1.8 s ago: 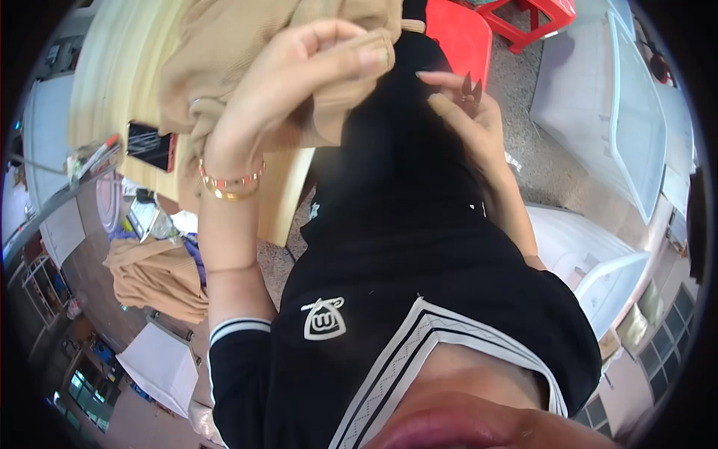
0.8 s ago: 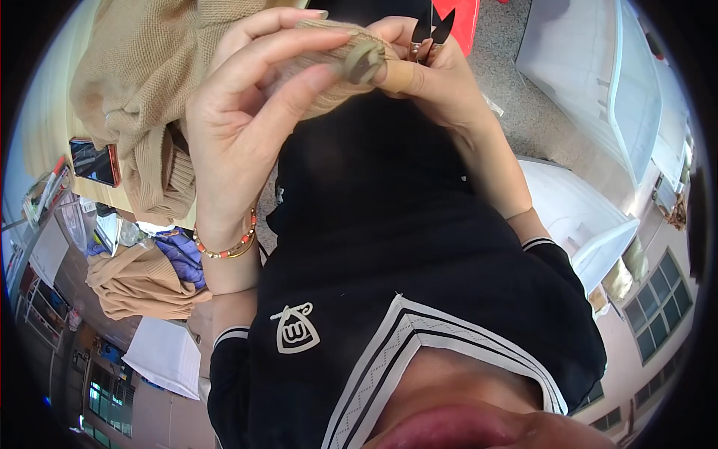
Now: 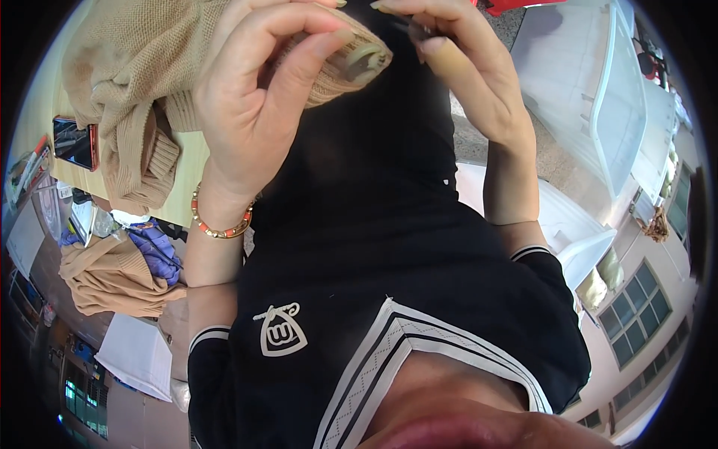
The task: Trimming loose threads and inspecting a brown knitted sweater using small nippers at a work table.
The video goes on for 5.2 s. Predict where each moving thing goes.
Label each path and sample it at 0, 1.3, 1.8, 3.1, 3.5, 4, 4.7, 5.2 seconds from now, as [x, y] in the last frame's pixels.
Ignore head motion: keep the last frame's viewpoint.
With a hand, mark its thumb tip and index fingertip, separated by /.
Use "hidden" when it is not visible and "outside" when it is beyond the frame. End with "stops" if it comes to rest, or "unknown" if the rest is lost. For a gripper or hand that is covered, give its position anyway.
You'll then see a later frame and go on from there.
brown knitted sweater with buttons: [151, 62] [149, 91] [153, 81] [179, 44] [175, 51] [180, 53] [160, 76] [173, 103]
small metal thread nippers: [420, 31] [405, 87] [454, 83] [451, 76] [445, 79] [429, 79] [454, 28] [237, 73]
left hand: [310, 40]/[322, 18] [301, 59]/[331, 23] [299, 47]/[319, 10] [340, 98]/[352, 47] [327, 90]/[341, 44] [324, 98]/[347, 56] [139, 151]/[94, 128] [139, 155]/[117, 149]
right hand: [420, 61]/[393, 23] [416, 114]/[387, 52] [406, 115]/[403, 39] [388, 109]/[399, 79] [429, 113]/[422, 38] [428, 111]/[413, 39] [411, 66]/outside [235, 103]/[187, 45]

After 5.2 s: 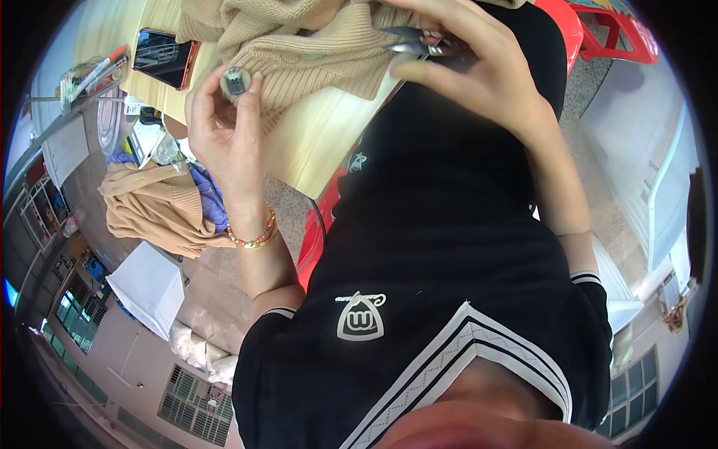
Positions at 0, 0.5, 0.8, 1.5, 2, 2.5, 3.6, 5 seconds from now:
brown knitted sweater with buttons: [309, 45] [297, 76] [275, 140] [345, 29] [386, 19] [377, 24] [371, 34] outside
small metal thread nippers: [424, 43] [485, 5] [517, 43] outside outside outside outside [524, 65]
left hand: [253, 83]/[229, 68] [213, 127]/[185, 89] [184, 194]/[140, 158] outside outside outside outside [441, 45]/[453, 31]
right hand: [406, 68]/outside [392, 1]/outside [422, 98]/[404, 7] outside outside outside outside [495, 78]/[499, 27]

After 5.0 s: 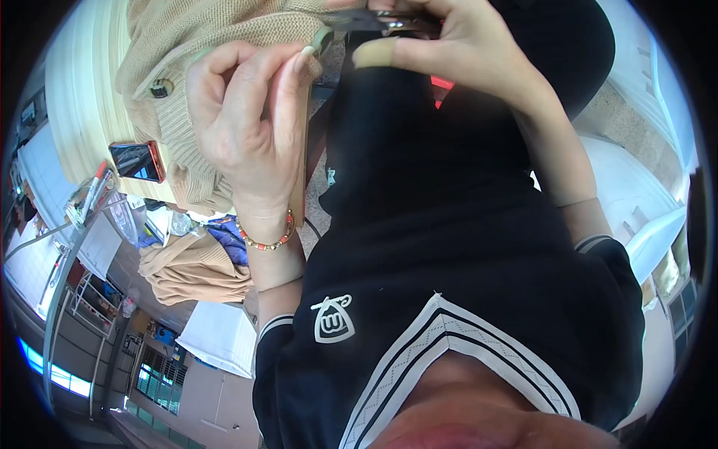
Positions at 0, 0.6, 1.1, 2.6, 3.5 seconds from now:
brown knitted sweater with buttons: [208, 39] [199, 62] [163, 84] [184, 110] [175, 161]
small metal thread nippers: [387, 21] [342, 79] [303, 29] [371, 1] [286, 61]
left hand: [301, 58]/[295, 43] [230, 95]/[223, 88] [243, 87]/[226, 83] [269, 54]/[254, 20] [123, 314]/[110, 290]
right hand: [361, 59]/[335, 4] [328, 69]/[303, 60] [334, 58]/[253, 11] [365, 32]/outside [270, 61]/[226, 56]

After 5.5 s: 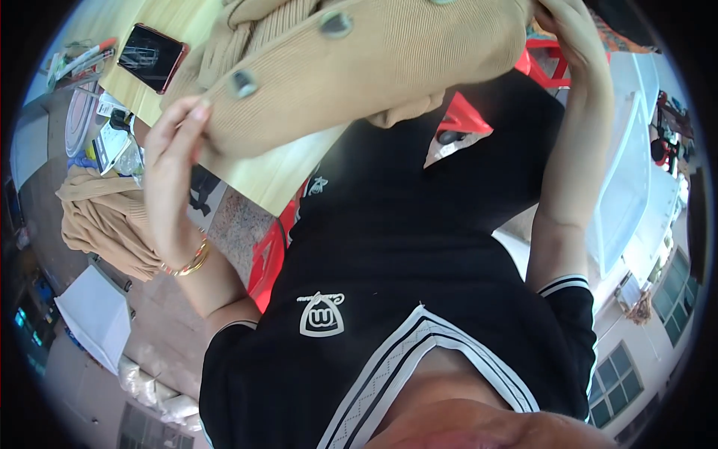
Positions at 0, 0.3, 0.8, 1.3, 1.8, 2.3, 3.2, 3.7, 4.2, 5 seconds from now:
brown knitted sweater with buttons: [342, 67] [338, 76] [362, 74] [371, 63] [343, 69] [341, 77] [345, 77] [342, 78] [341, 77] [339, 83]
small metal thread nippers: hidden hidden [441, 68] [446, 56] [390, 37] [384, 29] [373, 30] [378, 31] [381, 31] [375, 38]
left hand: [200, 107]/[209, 101] [218, 81]/[210, 60] [345, 52]/[323, 40] [335, 28]/[337, 21] [328, 15]/[335, 8] [331, 17]/[336, 10] [341, 16]/[345, 12] [339, 17]/[342, 13] [339, 18]/[344, 14] [332, 21]/[338, 13]
right hand: outside outside [443, 68]/[451, 42] [428, 66]/[452, 39] [397, 50]/[400, 23] [400, 43]/[397, 12] [409, 40]/[396, 24] [401, 46]/[397, 16] [404, 49]/[397, 20] [413, 43]/[393, 27]

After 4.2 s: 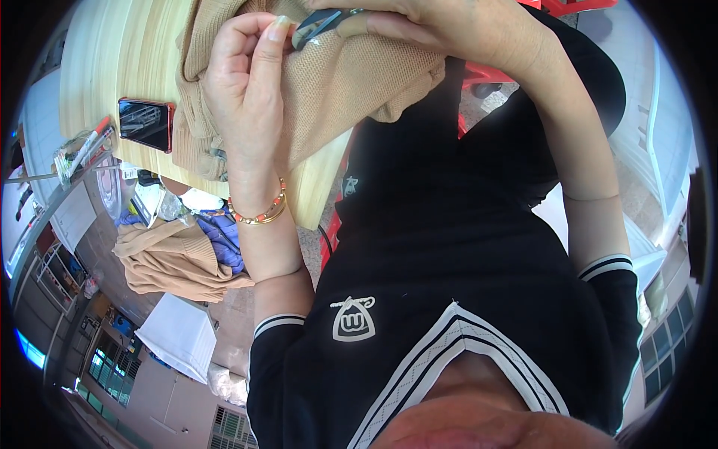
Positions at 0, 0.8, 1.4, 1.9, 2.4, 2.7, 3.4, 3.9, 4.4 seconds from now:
brown knitted sweater with buttons: [314, 84] [319, 88] [332, 69] [331, 77] [341, 69] [346, 69] [348, 75] [351, 41] [347, 47]
small metal thread nippers: [325, 20] [324, 30] [431, 8] [428, 45] [417, 46] [424, 47] [428, 47] [473, 52] [448, 69]
left hand: [279, 25]/[284, 17] [278, 28]/[283, 16] [262, 95]/[243, 77] [286, 54]/[266, 43] [315, 47]/[296, 19] [315, 49]/[300, 24] [313, 67]/[301, 61] [306, 78]/[294, 68] [331, 81]/[310, 60]
right hand: [362, 28]/outside [369, 17]/[339, 8] [439, 24]/outside [432, 60]/[421, 17] [424, 62]/[417, 25] [426, 64]/[435, 36] [427, 62]/[427, 32] [464, 69]/[454, 24] [438, 92]/[422, 41]

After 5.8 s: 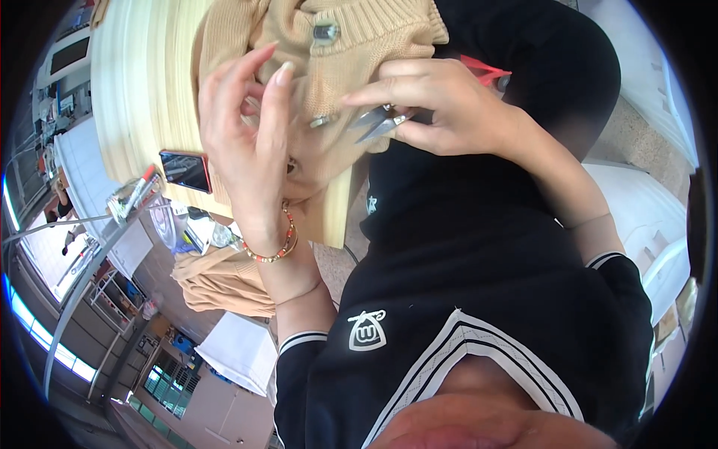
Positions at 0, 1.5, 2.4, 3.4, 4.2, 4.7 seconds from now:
brown knitted sweater with buttons: [325, 79] [327, 91] [344, 84] [346, 87] [352, 87] [339, 99]
small metal thread nippers: [385, 119] [340, 27] [373, 18] [394, 31] [380, 32] [414, 19]
left hand: [285, 73]/[268, 50] [293, 31]/[296, 24] [321, 58]/[299, 17] [302, 48]/[305, 26] [322, 51]/[320, 25] [313, 69]/[288, 28]
right hand: [403, 119]/[351, 98] [372, 35]/[356, 14] [350, 31]/[327, 4] [388, 52]/outside [383, 44]/[360, 15] [383, 52]/outside

